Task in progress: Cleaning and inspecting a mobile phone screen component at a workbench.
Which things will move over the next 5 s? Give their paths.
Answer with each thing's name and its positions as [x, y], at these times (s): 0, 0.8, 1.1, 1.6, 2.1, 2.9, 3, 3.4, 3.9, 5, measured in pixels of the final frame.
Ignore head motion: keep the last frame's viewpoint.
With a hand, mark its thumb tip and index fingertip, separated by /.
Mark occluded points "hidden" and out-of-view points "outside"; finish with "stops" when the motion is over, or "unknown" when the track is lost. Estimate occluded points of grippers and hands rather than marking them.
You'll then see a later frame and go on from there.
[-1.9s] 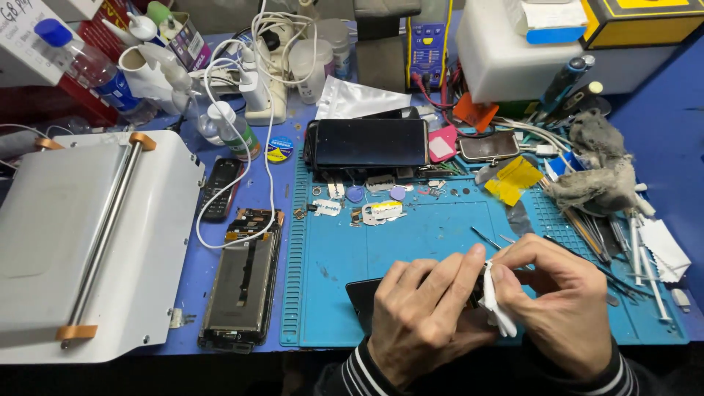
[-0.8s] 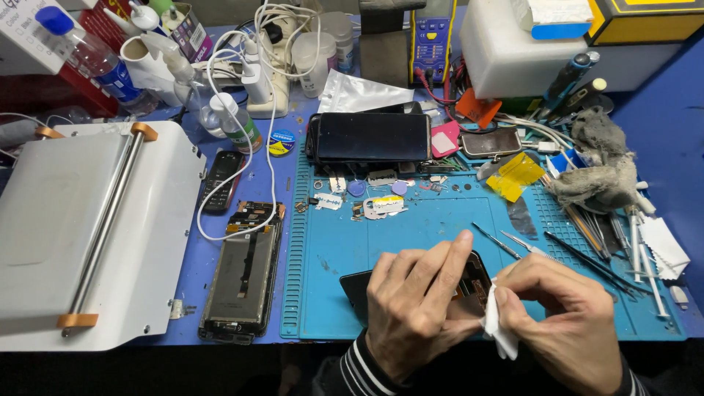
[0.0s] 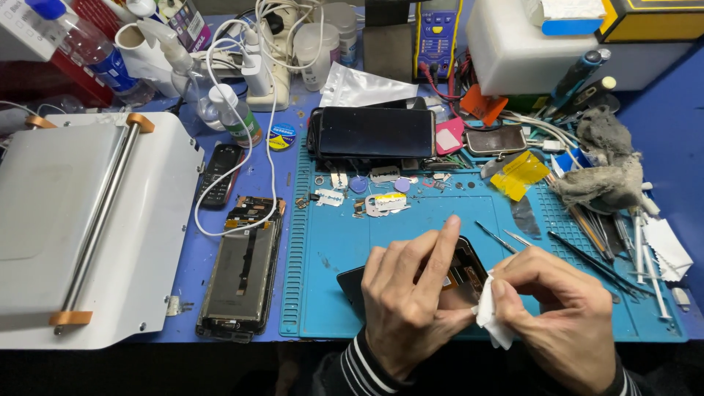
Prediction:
phone screen panel with orange flex cable: [414, 283] [426, 284] [415, 284] [410, 281] [405, 276] [405, 275] [404, 271] [406, 270] [396, 265] [349, 282]
white cleaning cloth: [489, 311] [468, 300] [463, 299] [452, 287] [436, 310] [442, 304] [441, 301] [444, 297] [441, 272] [382, 293]
left hand: [484, 276]/[455, 216] [471, 281]/[439, 243] [468, 280]/[443, 255] [447, 324]/[468, 262] [448, 343]/[461, 254] [460, 334]/[461, 250] [464, 331]/[458, 246] [470, 328]/[458, 241] [467, 326]/[450, 235] [361, 278]/[351, 247]
right hand: [493, 292]/[496, 296] [467, 279]/[470, 267] [461, 286]/[465, 269] [459, 276]/[472, 269] [444, 284]/[453, 276] [452, 276]/[460, 268] [451, 274]/[458, 263] [453, 273]/[459, 263] [454, 247]/[461, 240] [385, 282]/[387, 274]

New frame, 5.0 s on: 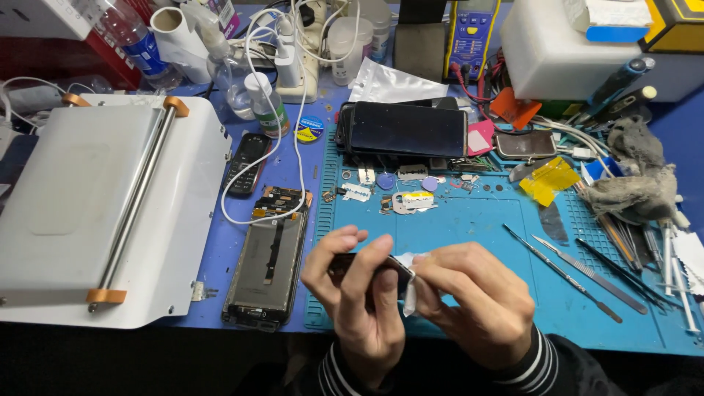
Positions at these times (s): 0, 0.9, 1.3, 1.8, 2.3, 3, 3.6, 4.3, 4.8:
phone screen panel with orange flex cable: [380, 275] [365, 266] [382, 272] [364, 269] [368, 271] [364, 269] [360, 274] [350, 245] [370, 251]
white cleaning cloth: [409, 288] [425, 305] [419, 297] [400, 290] [384, 278] [406, 297] [391, 280] [380, 270] [401, 282]
left hand: [391, 272]/[383, 240] [347, 249]/[330, 210] [387, 261]/[385, 234] [365, 259]/[355, 226] [380, 268]/[379, 236] [357, 256]/[345, 220] [372, 269]/[364, 233] [358, 234]/[349, 203] [364, 236]/[355, 202]
right hand: [411, 277]/[416, 269] [432, 306]/[433, 289] [427, 288]/[427, 272] [406, 280]/[407, 266] [389, 256]/[396, 245] [413, 287]/[413, 276] [395, 266]/[399, 259] [387, 251]/[389, 243] [403, 260]/[403, 252]

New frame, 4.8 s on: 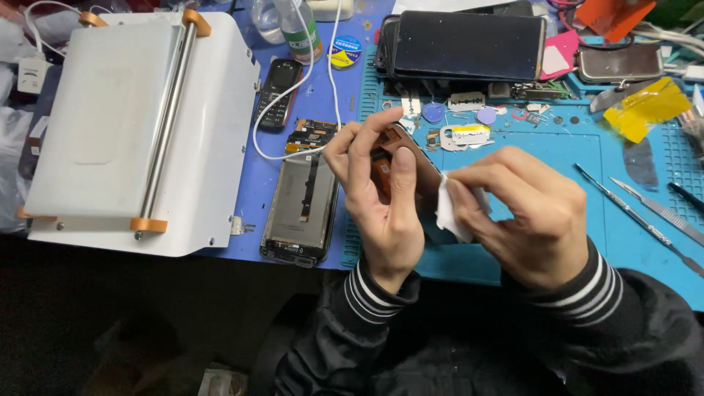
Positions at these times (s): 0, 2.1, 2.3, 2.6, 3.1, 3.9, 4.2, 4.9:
phone screen panel with orange flex cable: [416, 174] [447, 181] [453, 173] [443, 179] [470, 167] [470, 181] stops
white cleaning cloth: [451, 209] [601, 218] stops
black curved tweezers: [688, 196] [688, 196] [688, 196] outside outside [579, 157] [575, 167] [579, 183]
left hand: [409, 156]/[400, 116] [427, 159]/[397, 114] [433, 149]/[399, 104] [425, 152]/[365, 107] [473, 150]/[431, 113] [481, 166]/[453, 144] [479, 165]/[450, 145] [483, 168]/[453, 141]

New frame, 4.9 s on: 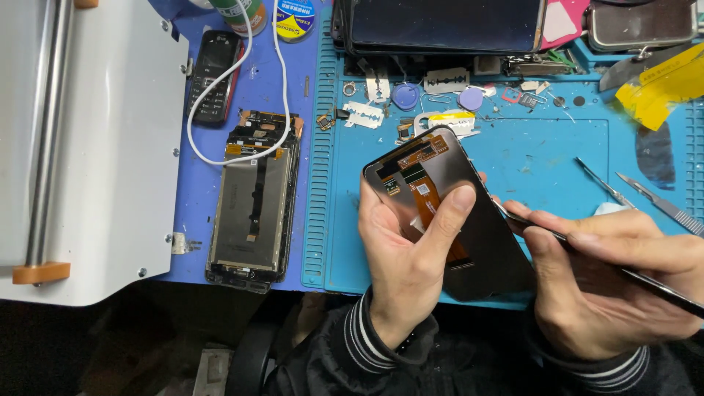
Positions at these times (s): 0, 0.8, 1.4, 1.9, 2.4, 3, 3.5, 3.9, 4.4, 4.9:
phone screen panel with orange flex cable: [453, 215] [458, 215] [458, 216] [461, 219] [466, 227] [457, 222] [456, 224] [458, 227] [454, 225] [458, 232]
black curved tweezers: [611, 263] [626, 258] [615, 263] [614, 269] [611, 273] [606, 284] [603, 288] [603, 286] [601, 288] [603, 295]
left hand: [469, 198]/[430, 152] [476, 202]/[440, 161] [474, 201]/[436, 155] [484, 205]/[445, 159] [489, 214]/[459, 165] [477, 206]/[442, 160] [476, 207]/[442, 159] [479, 210]/[447, 160] [470, 205]/[438, 155] [481, 212]/[450, 165]
right hand: [536, 219]/[557, 223] [558, 223]/[633, 224] [529, 235]/[573, 242] [531, 237]/[579, 247] [530, 237]/[594, 246] [647, 326]/[562, 254] [615, 293]/[554, 252] [645, 306]/[556, 243] [589, 273]/[548, 235] [596, 315]/[550, 250]

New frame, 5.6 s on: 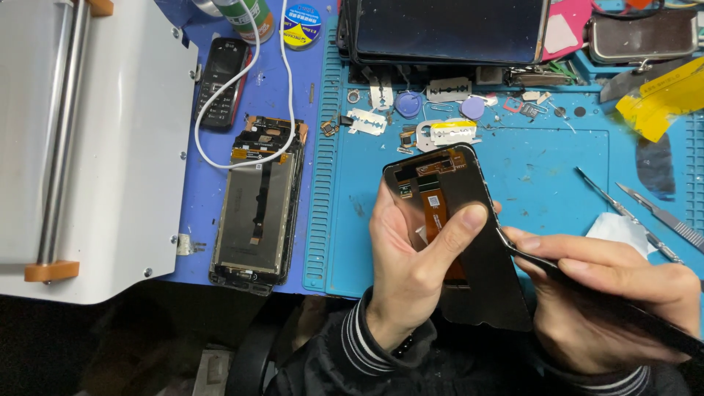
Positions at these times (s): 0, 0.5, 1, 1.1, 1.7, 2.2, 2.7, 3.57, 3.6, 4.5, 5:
black curved tweezers: [606, 300] [628, 289] [622, 283] [618, 284] [591, 310] [585, 309] [593, 309] [586, 305] [584, 305] [578, 305] [577, 306]
left hand: [479, 217]/[451, 166] [464, 210]/[432, 162] [477, 209]/[444, 165] [478, 209]/[444, 162] [481, 211]/[445, 167] [482, 212]/[447, 165] [484, 216]/[448, 164] [479, 213]/[444, 167] [478, 213]/[443, 169] [480, 214]/[445, 173] [481, 215]/[448, 176]
right hand: [527, 283]/[559, 264] [554, 237]/[635, 251] [541, 235]/[586, 231] [539, 223]/[571, 234] [532, 267]/[536, 256] [531, 265]/[536, 254] [532, 267]/[542, 255] [551, 291]/[546, 254] [552, 297]/[545, 255] [533, 272]/[534, 250] [530, 272]/[531, 252]

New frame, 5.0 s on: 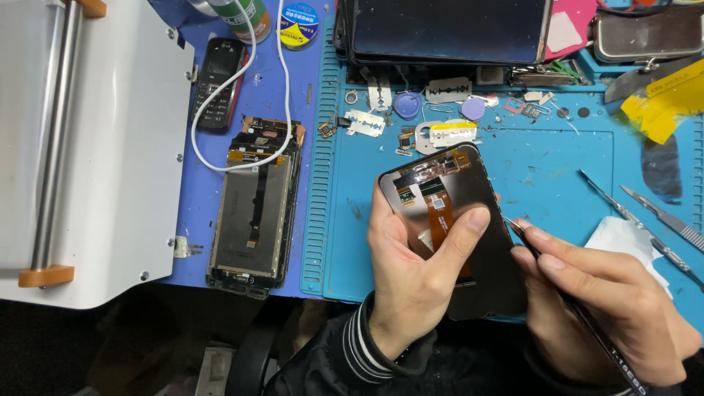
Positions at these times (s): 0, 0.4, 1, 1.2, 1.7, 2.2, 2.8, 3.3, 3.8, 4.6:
phone screen panel with orange flex cable: [458, 231] [460, 233] [458, 235] [460, 235] [458, 234] [463, 236] [465, 241] [477, 250] [466, 237] [462, 234]
black curved tweezers: [579, 310] [579, 315] [581, 306] [586, 303] [629, 305] [593, 264] [661, 238] [662, 295] [593, 323] [588, 315]
left hand: [480, 220]/[446, 180] [484, 222]/[450, 173] [483, 225]/[446, 180] [483, 224]/[447, 178] [480, 219]/[442, 165] [475, 206]/[438, 159] [480, 207]/[446, 170] [493, 226]/[457, 180] [492, 226]/[454, 177] [487, 227]/[452, 183]
right hand: [531, 275]/[532, 255] [538, 284]/[532, 250] [533, 272]/[543, 258] [537, 264]/[554, 259] [575, 241]/[617, 258] [521, 244]/[537, 235] [583, 245]/[609, 237] [568, 251]/[622, 246] [527, 271]/[576, 273] [529, 264]/[569, 266]

